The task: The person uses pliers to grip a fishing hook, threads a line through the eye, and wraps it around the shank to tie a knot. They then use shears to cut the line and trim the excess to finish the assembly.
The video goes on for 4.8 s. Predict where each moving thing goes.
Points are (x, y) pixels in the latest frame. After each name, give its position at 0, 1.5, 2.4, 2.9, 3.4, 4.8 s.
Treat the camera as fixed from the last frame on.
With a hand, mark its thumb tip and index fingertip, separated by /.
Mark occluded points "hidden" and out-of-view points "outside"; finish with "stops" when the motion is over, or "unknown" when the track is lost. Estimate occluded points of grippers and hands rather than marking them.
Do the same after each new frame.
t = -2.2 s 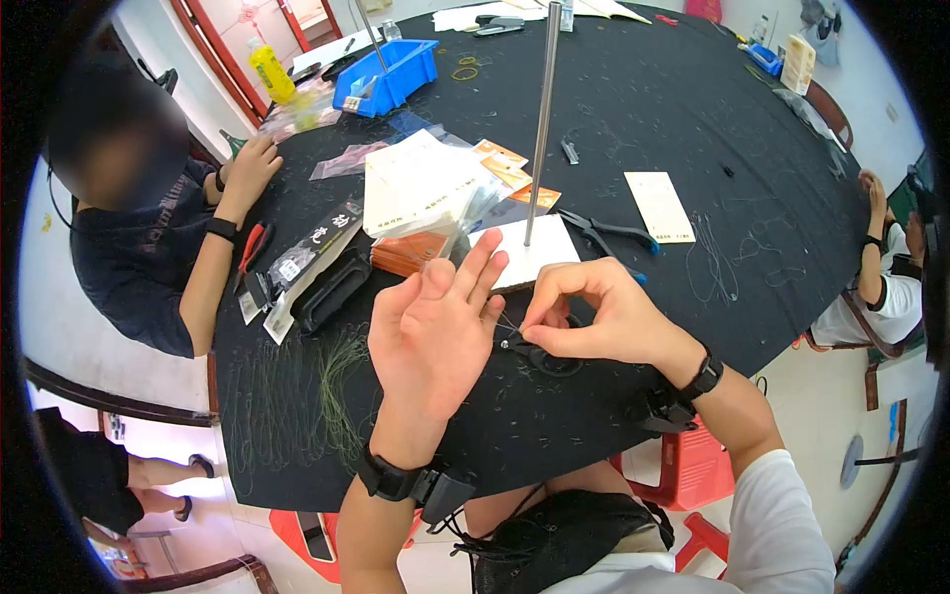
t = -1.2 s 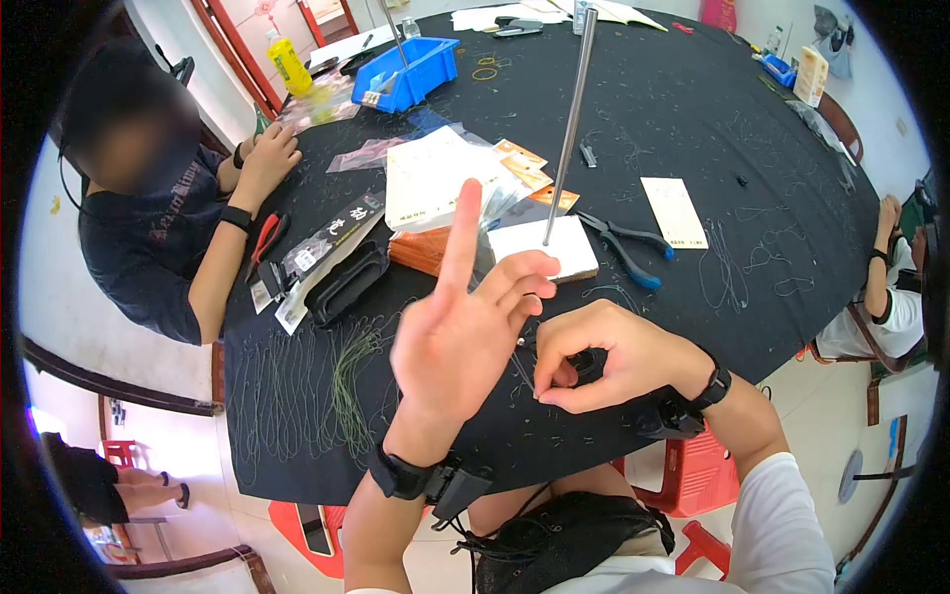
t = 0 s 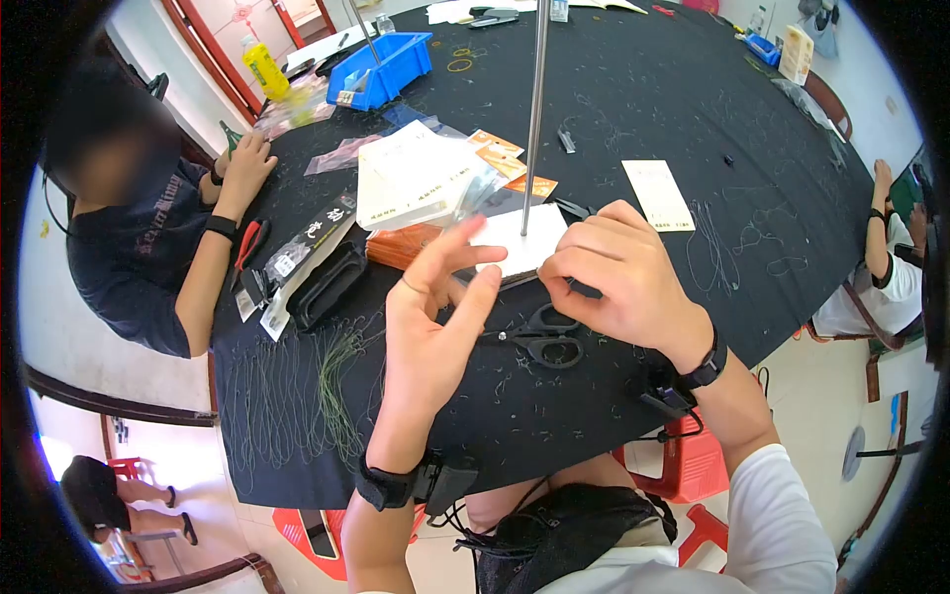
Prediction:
left hand: (491, 274)/(489, 236) (492, 281)/(497, 273) (499, 280)/(505, 268) (507, 285)/(508, 272) (505, 281)/(504, 270) (500, 273)/(517, 285)
right hand: (559, 282)/(568, 277) (533, 285)/(515, 285) (541, 281)/(538, 266) (544, 283)/(542, 271) (541, 286)/(542, 271) (544, 293)/(547, 284)

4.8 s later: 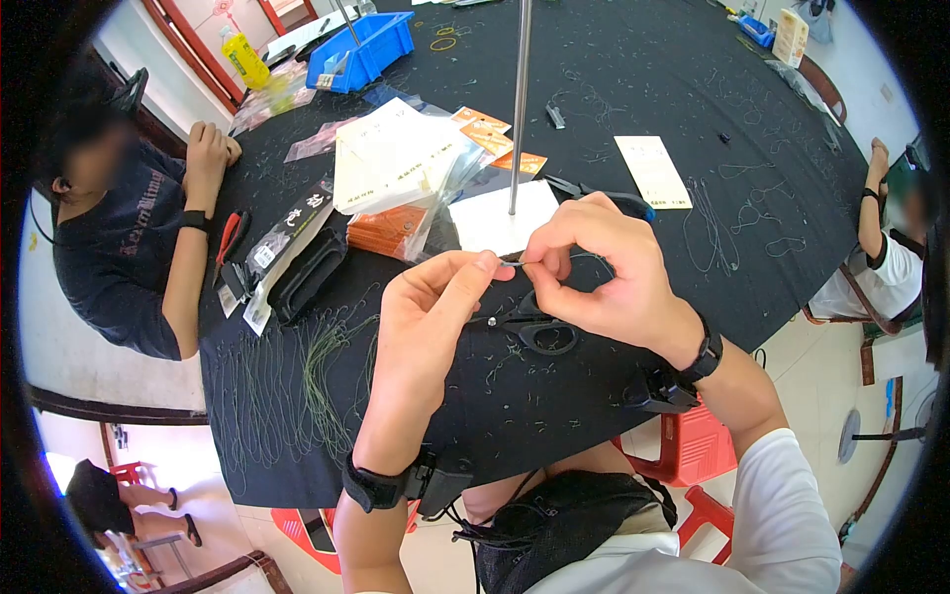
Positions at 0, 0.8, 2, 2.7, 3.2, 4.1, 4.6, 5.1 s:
small fishing hook with green line: (509, 263) (512, 270) (515, 269) (523, 270) (528, 269) (520, 269) (511, 270) (519, 276)
left hand: (486, 255)/(506, 267) (494, 263)/(503, 271) (498, 267)/(498, 268) (504, 273)/(502, 272) (510, 279)/(505, 275) (501, 265)/(501, 261) (493, 265)/(495, 261) (502, 276)/(502, 274)

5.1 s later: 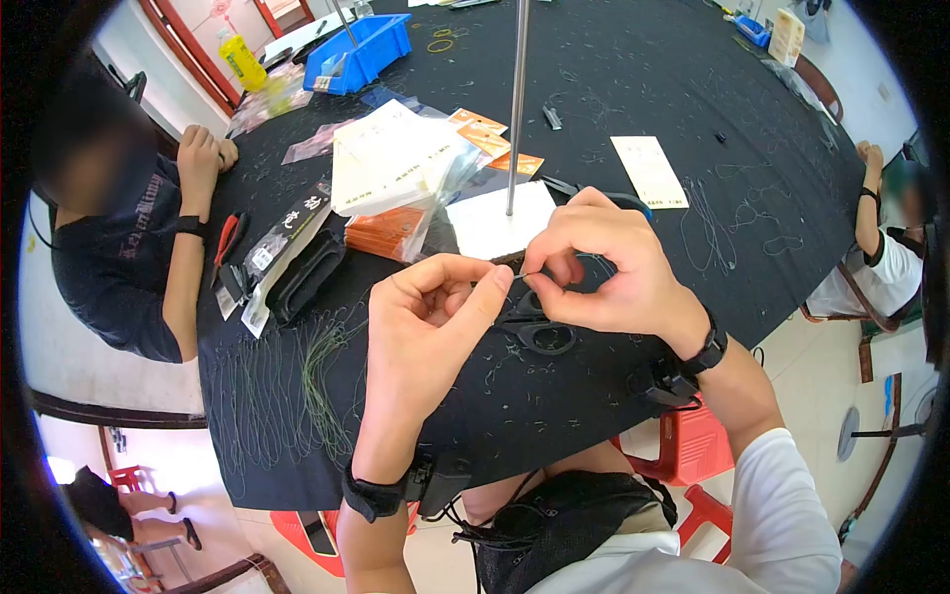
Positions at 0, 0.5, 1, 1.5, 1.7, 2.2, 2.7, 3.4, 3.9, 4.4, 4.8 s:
small fishing hook with green line: (517, 276) (519, 284) (512, 277) (498, 269) (489, 261) (436, 239) (447, 244) (457, 239) stops
pliers with black and blue handles: (582, 193) (582, 193) (582, 193) (593, 202) (607, 196) (551, 203) (536, 237) stops
left hand: (500, 276)/(500, 274) (504, 284)/(506, 280) (495, 283)/(495, 282) (486, 272)/(485, 272) (474, 267)/(472, 265) (430, 246)/(422, 243) (438, 257)/(426, 256) (444, 260)/(434, 262) stops
right hand: (539, 286)/(541, 279) (548, 284)/(541, 281) (548, 265)/(548, 252) (604, 235)/(624, 222) (619, 207)/(633, 215) (596, 218)/(605, 237) (577, 282)/(597, 261) stops

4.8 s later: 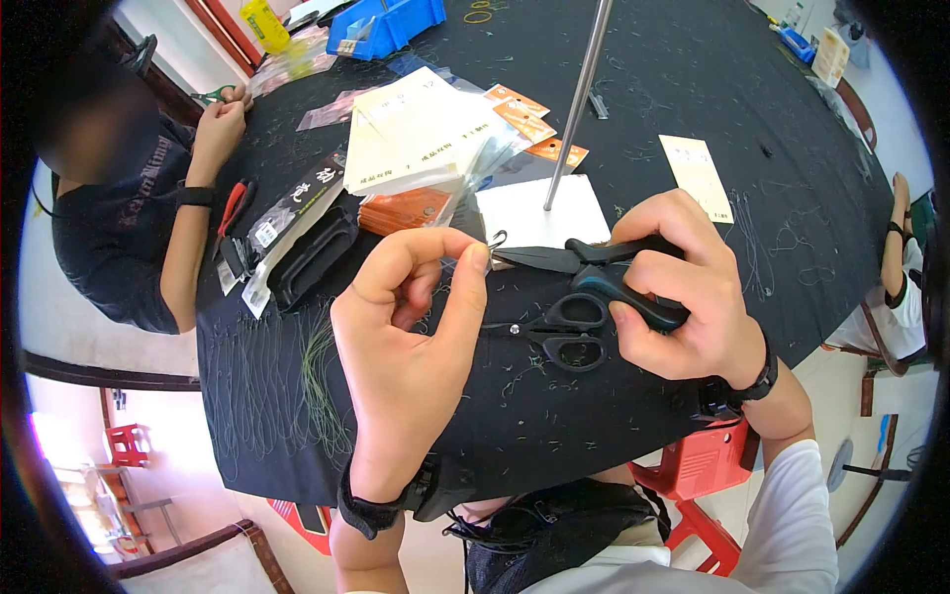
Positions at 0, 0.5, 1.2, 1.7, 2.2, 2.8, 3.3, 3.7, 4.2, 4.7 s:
small fishing hook with green line: (499, 245) (498, 243) (446, 223) (475, 233) (487, 232) (423, 212) (414, 212) (419, 211) (429, 214) (431, 214)
pliers with black and blue handles: (591, 266) (590, 272) (692, 202) (675, 202) (662, 208) stops
black scissors: (548, 331) (548, 331) (548, 331) (548, 331) (548, 331) (593, 305) (541, 212) (545, 245) (538, 256) (537, 253)
right hand: (620, 312)/(647, 294) (619, 317)/(646, 302) (706, 249)/(733, 243) (674, 219)/(691, 219) (618, 317)/(629, 296) (630, 358)/(617, 360) (571, 294)/(612, 254) (581, 296)/(603, 244) (573, 304)/(592, 255) (573, 302)/(588, 256)

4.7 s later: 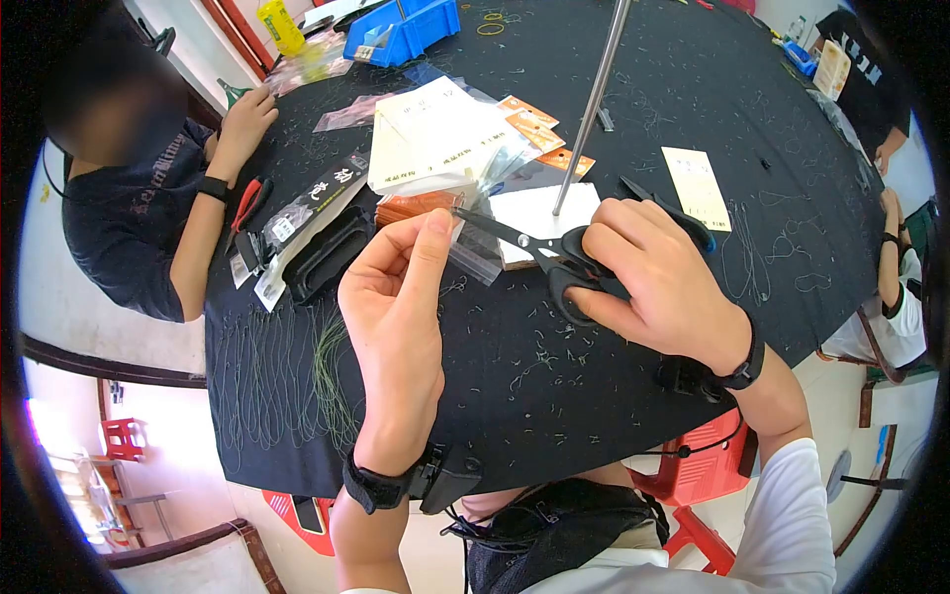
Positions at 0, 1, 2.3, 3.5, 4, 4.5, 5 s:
black scissors: (546, 252) (548, 254) (549, 254) (547, 276) (546, 268) (547, 274) (545, 280)
right hand: (580, 297)/(594, 254) (583, 296)/(599, 257) (581, 298)/(597, 266) (570, 320)/(592, 302) (573, 317)/(599, 296) (573, 317)/(597, 302) (567, 326)/(572, 322)

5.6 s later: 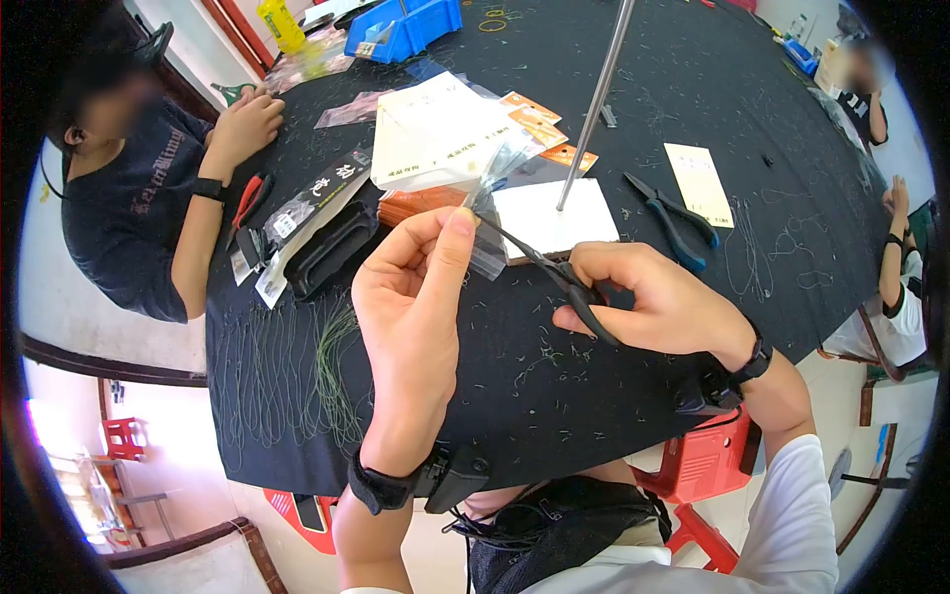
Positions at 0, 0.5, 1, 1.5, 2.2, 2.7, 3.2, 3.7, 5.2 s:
small fishing hook with green line: (472, 206) (469, 206) (471, 208) (470, 207) (468, 208) (468, 209) (491, 213) (480, 212) (460, 205)
black scissors: (555, 272) (554, 271) (555, 270) (554, 269) (548, 263) (569, 294) (596, 245) (575, 244) (569, 233)
left hand: (457, 219)/(469, 211) (461, 219)/(466, 214) (455, 217)/(466, 212) (456, 220)/(465, 211) (452, 218)/(463, 209) (456, 219)/(464, 212) (473, 223)/(478, 219) (459, 226)/(468, 222) (434, 220)/(444, 212)
right hand: (571, 318)/(599, 303) (566, 322)/(605, 306) (568, 321)/(605, 302) (571, 319)/(592, 305) (578, 312)/(602, 289) (579, 333)/(598, 310) (583, 284)/(597, 272) (589, 290)/(610, 250) (586, 286)/(611, 242)

